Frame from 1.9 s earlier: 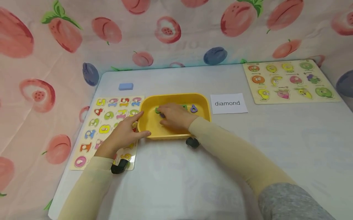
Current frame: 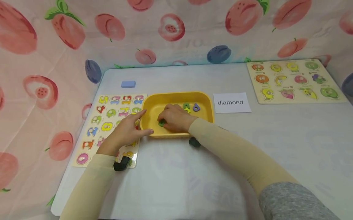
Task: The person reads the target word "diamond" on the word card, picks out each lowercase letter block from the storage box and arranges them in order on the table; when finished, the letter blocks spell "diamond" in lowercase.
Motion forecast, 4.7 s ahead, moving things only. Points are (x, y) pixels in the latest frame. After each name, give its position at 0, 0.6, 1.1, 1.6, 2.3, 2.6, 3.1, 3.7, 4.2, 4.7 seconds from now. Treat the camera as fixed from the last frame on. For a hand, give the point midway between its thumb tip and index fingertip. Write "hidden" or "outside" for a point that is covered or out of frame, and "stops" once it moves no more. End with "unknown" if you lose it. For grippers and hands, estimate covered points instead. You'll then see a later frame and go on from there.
green letter d block: (162, 123) (162, 118) (167, 115) (178, 110) (195, 106) (202, 105) (219, 103) (225, 110) (221, 113) (221, 114)
right hand: (162, 123) (161, 119) (166, 116) (177, 113) (193, 107) (200, 106) (216, 104) (224, 109) (220, 114) (219, 114)

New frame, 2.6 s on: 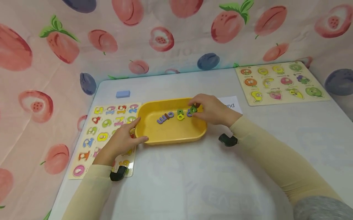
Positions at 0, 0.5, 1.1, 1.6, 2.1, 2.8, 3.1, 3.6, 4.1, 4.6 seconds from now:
green letter d block: (193, 109) (210, 107) (216, 113) (213, 117) stops
right hand: (192, 111) (208, 108) (215, 113) (212, 117) (212, 117) (213, 117) (214, 117) (214, 116) (215, 106) (199, 107)

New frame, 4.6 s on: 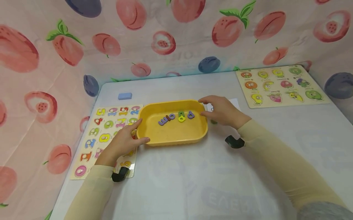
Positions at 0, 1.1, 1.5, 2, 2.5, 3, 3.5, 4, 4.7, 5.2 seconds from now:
dark red letter i block: (168, 118) (168, 118) (168, 118) (167, 117) (169, 121) (171, 123) (171, 124) (172, 124) (174, 125) (172, 129)
right hand: (200, 108) (170, 123) (168, 123) (169, 125) stops

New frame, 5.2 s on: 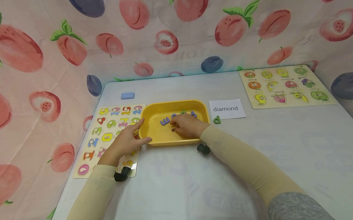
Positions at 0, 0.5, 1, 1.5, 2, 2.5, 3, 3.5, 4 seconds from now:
dark red letter i block: (174, 129) (173, 127) (173, 127) (174, 125) (185, 118) (209, 110) (220, 112) (222, 114) (222, 116)
right hand: (172, 127) (173, 128) (174, 129) (175, 127) (185, 121) (209, 112) (220, 113) (222, 115) (222, 116)

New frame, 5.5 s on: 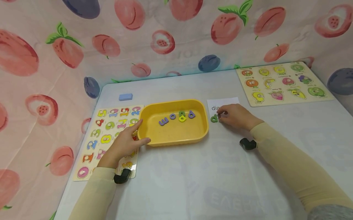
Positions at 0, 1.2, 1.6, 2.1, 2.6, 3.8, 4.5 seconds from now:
right hand: (219, 116) (219, 118) (219, 117) (219, 117) (219, 117) (186, 117) (181, 121)

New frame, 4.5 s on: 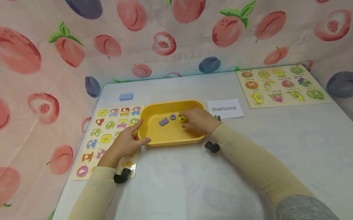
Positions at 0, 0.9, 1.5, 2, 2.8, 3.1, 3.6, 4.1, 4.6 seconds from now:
yellow letter a block: (183, 119) (183, 124) (183, 126) (183, 128) (182, 124) (187, 120) (208, 113) (220, 115) (224, 116)
right hand: (181, 121) (183, 124) (183, 124) (186, 127) (184, 123) (189, 120) (210, 114) (222, 116) (226, 116)

